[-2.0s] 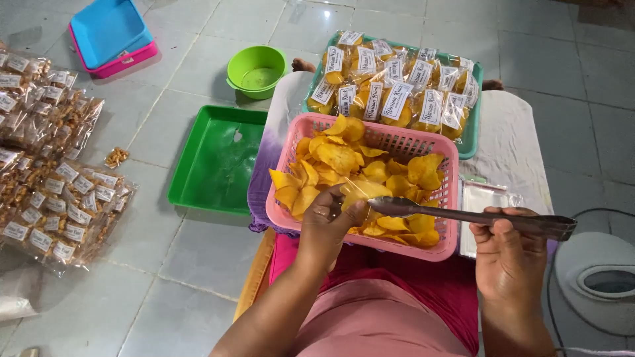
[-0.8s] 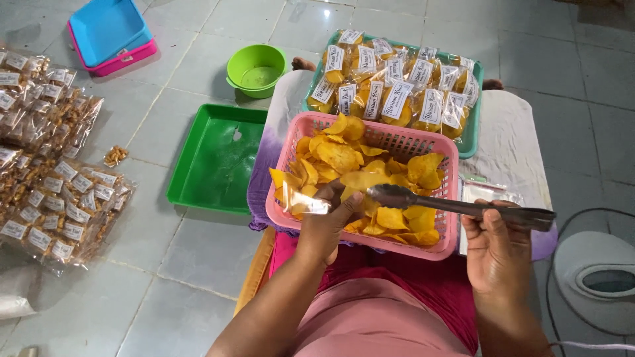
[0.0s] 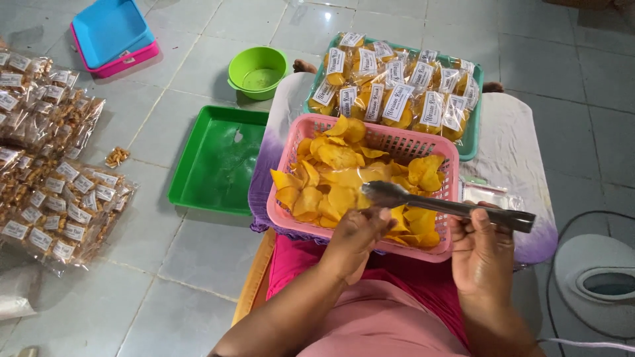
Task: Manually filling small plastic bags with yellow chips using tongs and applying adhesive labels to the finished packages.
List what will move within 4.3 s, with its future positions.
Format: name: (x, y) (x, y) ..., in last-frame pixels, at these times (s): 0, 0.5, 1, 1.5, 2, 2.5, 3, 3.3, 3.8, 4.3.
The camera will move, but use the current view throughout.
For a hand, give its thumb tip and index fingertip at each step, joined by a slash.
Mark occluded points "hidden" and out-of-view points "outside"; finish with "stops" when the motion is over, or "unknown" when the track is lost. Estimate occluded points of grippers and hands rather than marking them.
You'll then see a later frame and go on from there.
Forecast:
metal tongs: (449, 207) (445, 210) (432, 210) (457, 211) (484, 210) (479, 217) (480, 213) (487, 212) (501, 200) (426, 183)
small clear plastic bag: (359, 188) (358, 185) (369, 190) (377, 199) (377, 193) (365, 202) (374, 193) (367, 191) (332, 180) (328, 179)
yellow chip: (352, 181) (353, 181) (345, 187) (361, 190) (361, 187) (355, 196) (356, 192) (351, 192) (309, 179) (306, 184)
left hand: (386, 213)/(386, 209) (352, 194)/(362, 190) (382, 202)/(391, 184) (345, 191)/(361, 186) (351, 194)/(352, 188) (363, 196)/(354, 196) (342, 190)/(359, 175) (355, 195)/(350, 179) (314, 179)/(322, 158) (300, 183)/(312, 159)
right hand: (476, 212)/(481, 207) (475, 216)/(480, 212) (459, 216)/(466, 213) (488, 216)/(495, 207) (512, 218)/(525, 210) (500, 221)/(511, 213) (508, 222)/(522, 215) (522, 220)/(534, 215) (528, 222)/(547, 214) (420, 193)/(432, 180)

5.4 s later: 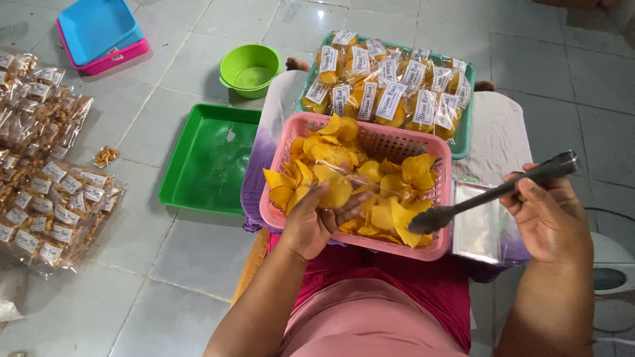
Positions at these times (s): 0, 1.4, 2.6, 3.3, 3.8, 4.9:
metal tongs: (491, 194) (466, 172) (448, 187) (483, 196) (479, 199) (471, 181)
small clear plastic bag: (342, 188) (343, 184) (341, 185) (320, 170) stops
yellow chip: (332, 188) (332, 180) (320, 185) (300, 179) stops
yellow chip: (407, 222) (378, 192) (346, 181) (321, 167) (321, 169) (324, 171)
left hand: (327, 184)/(342, 181) (347, 197)/(340, 176) (351, 195)/(359, 199) (327, 181)/(326, 160) (329, 182)/(328, 163) (330, 185)/(330, 193)
right hand: (522, 184)/(527, 169) (497, 166)/(511, 154) (472, 196)/(492, 184) (488, 209)/(511, 195) (479, 208)/(475, 195) (478, 191)/(467, 170)

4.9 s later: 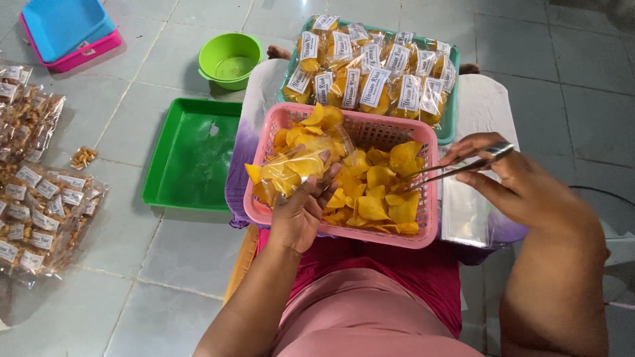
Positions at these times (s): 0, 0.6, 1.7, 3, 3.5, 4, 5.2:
metal tongs: (456, 167) (491, 147) (478, 155) (445, 162) (433, 161) (488, 149) (420, 171)
yellow chip: (406, 159) (401, 159) hidden (374, 143) (376, 147) (394, 137) (330, 166)
left hand: (314, 177)/(314, 186) (320, 179)/(318, 185) (322, 178)/(325, 161) (323, 178)/(319, 154) stops
right hand: (464, 176)/(452, 155) (521, 145)/(537, 132) (498, 159)/(517, 149) (446, 169)/(468, 166) (437, 173)/(449, 161) (520, 156)/(538, 155) (449, 171)/(461, 168)

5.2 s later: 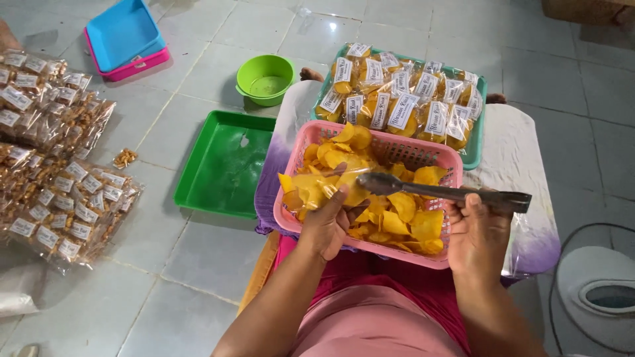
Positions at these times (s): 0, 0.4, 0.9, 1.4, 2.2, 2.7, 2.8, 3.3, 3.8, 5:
metal tongs: (443, 192) (441, 193) (434, 192) (432, 192) (441, 191) (454, 200) (459, 205) (500, 192) (418, 214) (419, 216)
small clear plastic bag: (332, 185) (334, 189) (335, 188) (334, 189) (336, 186) (341, 185) (337, 183) (340, 183) (337, 181) (397, 213)
yellow chip: (355, 181) (350, 188) (351, 188) (351, 189) (354, 186) (347, 182) (343, 180) (344, 180) (341, 179) (396, 215)
left hand: (345, 183)/(347, 171) (352, 187)/(346, 170) (354, 187)/(352, 175) (353, 189)/(350, 173) (350, 191)/(356, 176) (327, 177)/(359, 175) (324, 176)/(363, 176) (323, 174)/(360, 171) (318, 174)/(359, 172) (382, 227)/(379, 212)
right hand: (472, 194)/(485, 193) (469, 194)/(482, 192) (464, 193)/(472, 194) (461, 193)/(467, 194) (469, 194)/(477, 190) (481, 214)/(501, 202) (484, 219)/(520, 213) (535, 221)/(542, 210) (424, 263)/(429, 228) (444, 202)/(442, 194)

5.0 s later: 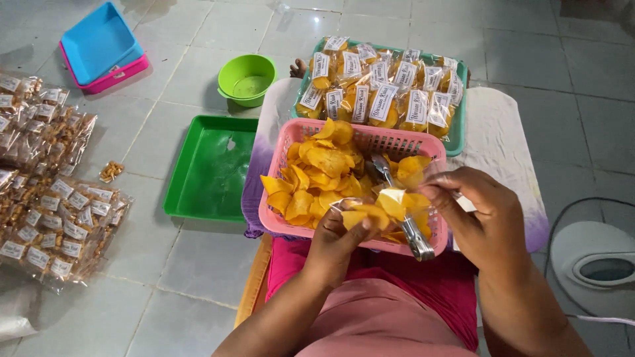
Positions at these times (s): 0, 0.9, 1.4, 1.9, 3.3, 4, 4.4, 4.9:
metal tongs: (402, 208) (402, 208) (397, 201) (413, 185) (444, 136) (539, 154) (554, 151) (533, 128)
small clear plastic bag: (382, 206) (365, 197) (320, 166) (313, 165) (314, 159) (363, 193) (367, 193) (372, 196)
yellow chip: (382, 208) (366, 197) (321, 165) (309, 162) (312, 161) hidden hidden hidden
yellow chip: hidden hidden hidden hidden (346, 114) (423, 183) (439, 192) (418, 189)
left hand: (368, 222)/(366, 207) (354, 211)/(345, 198) (304, 183)/(306, 154) (292, 181)/(290, 156) (298, 179)/(299, 151) (344, 199)/(351, 178) (344, 202)/(352, 181) (349, 205)/(358, 184)
right hand: (426, 192)/(424, 184) (433, 205)/(431, 184) (418, 262)/(410, 241) (405, 199)/(417, 181) (469, 142)/(480, 136) (602, 128)/(610, 104) (616, 116)/(620, 85) (586, 91)/(586, 56)

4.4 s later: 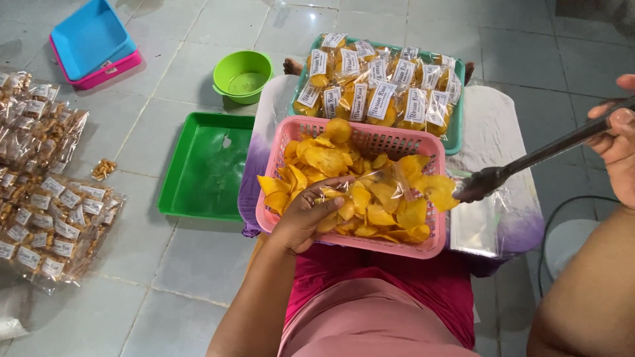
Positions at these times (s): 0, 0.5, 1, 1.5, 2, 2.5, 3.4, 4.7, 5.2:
metal tongs: (551, 150) (531, 127) (482, 130) (449, 169) (467, 168) (446, 193) (467, 171) (400, 210) (395, 218)
small clear plastic bag: (365, 191) (370, 194) (345, 188) (329, 185) (335, 182) (335, 180) (340, 184) (311, 172) (352, 186)
yellow chip: (437, 190) (416, 187) (374, 177) (343, 180) (353, 172) (345, 169) (349, 180) (325, 159) (364, 179)
left hand: (343, 201)/(350, 180) (348, 203)/(357, 183) (337, 193)/(343, 173) (328, 187)/(334, 165) (322, 186)/(328, 163) (325, 182)/(324, 158) (326, 197)/(333, 167) (298, 178)/(298, 150) (343, 202)/(346, 164)
right hand: (612, 115)/(616, 84) (584, 90)/(584, 55) (524, 115)/(533, 96) (486, 168)/(503, 157) (506, 170)/(528, 159) (471, 203)/(503, 201) (527, 166)/(535, 155) (401, 271)/(401, 226) (433, 234)/(434, 217)

